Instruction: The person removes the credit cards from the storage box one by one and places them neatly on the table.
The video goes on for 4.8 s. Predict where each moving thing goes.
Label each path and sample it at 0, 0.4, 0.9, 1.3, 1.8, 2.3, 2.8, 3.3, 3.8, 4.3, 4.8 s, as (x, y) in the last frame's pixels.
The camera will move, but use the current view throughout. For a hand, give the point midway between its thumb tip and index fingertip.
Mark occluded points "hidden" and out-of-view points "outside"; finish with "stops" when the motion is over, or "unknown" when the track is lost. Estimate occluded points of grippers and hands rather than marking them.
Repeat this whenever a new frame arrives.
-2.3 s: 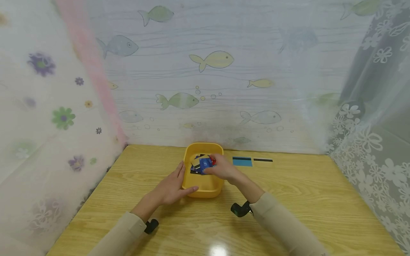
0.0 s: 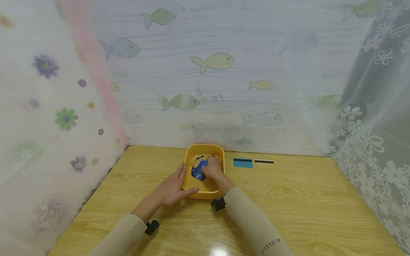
dark blue VIP card: (201, 170) (201, 170) (200, 168) (201, 168) (206, 172) (211, 178) (215, 175) (220, 177) (223, 180) (224, 180) (232, 176)
right hand: (202, 167) (203, 163) (201, 161) (200, 160) (205, 164) (209, 170) (215, 167) (222, 169) (225, 174) (226, 176) (234, 173)

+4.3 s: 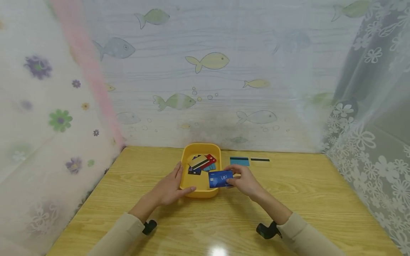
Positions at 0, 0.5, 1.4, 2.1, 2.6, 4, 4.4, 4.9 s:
dark blue VIP card: (221, 178) (229, 175) (246, 169) (259, 168) (267, 168) (284, 163) stops
right hand: (223, 175) (231, 171) (248, 165) (260, 165) (269, 166) (288, 160) stops

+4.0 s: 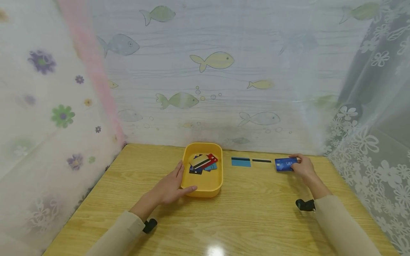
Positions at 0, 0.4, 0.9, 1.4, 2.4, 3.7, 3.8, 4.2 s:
right hand: (290, 161) (289, 160) (287, 161) (285, 161) (284, 162) (281, 161) (278, 161) (267, 162)

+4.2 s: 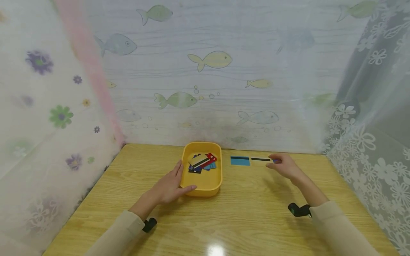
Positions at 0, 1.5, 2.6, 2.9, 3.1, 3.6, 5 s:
right hand: (265, 161) (221, 166) (197, 162) (197, 158) (198, 155) (198, 156) (197, 162)

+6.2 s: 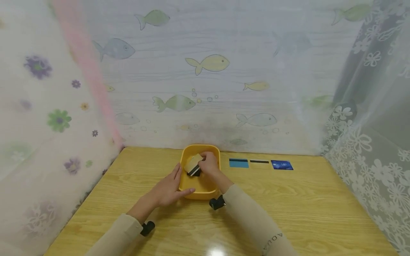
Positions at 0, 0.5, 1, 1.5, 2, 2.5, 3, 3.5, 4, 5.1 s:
gold card with black stripe: (195, 165) (197, 165) (197, 169) (204, 173) (210, 175) (214, 176) (218, 178) (222, 178) (238, 170) (241, 172)
right hand: (198, 158) (198, 159) (199, 162) (204, 166) (212, 167) (217, 169) (221, 172) (226, 173) (241, 165) (244, 169)

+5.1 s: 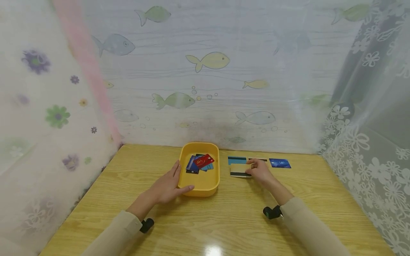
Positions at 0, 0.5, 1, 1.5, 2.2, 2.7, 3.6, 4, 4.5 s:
right hand: (244, 167) (242, 169) (241, 169) (241, 169) (240, 169) (230, 166) (201, 164) (196, 160) (199, 158)

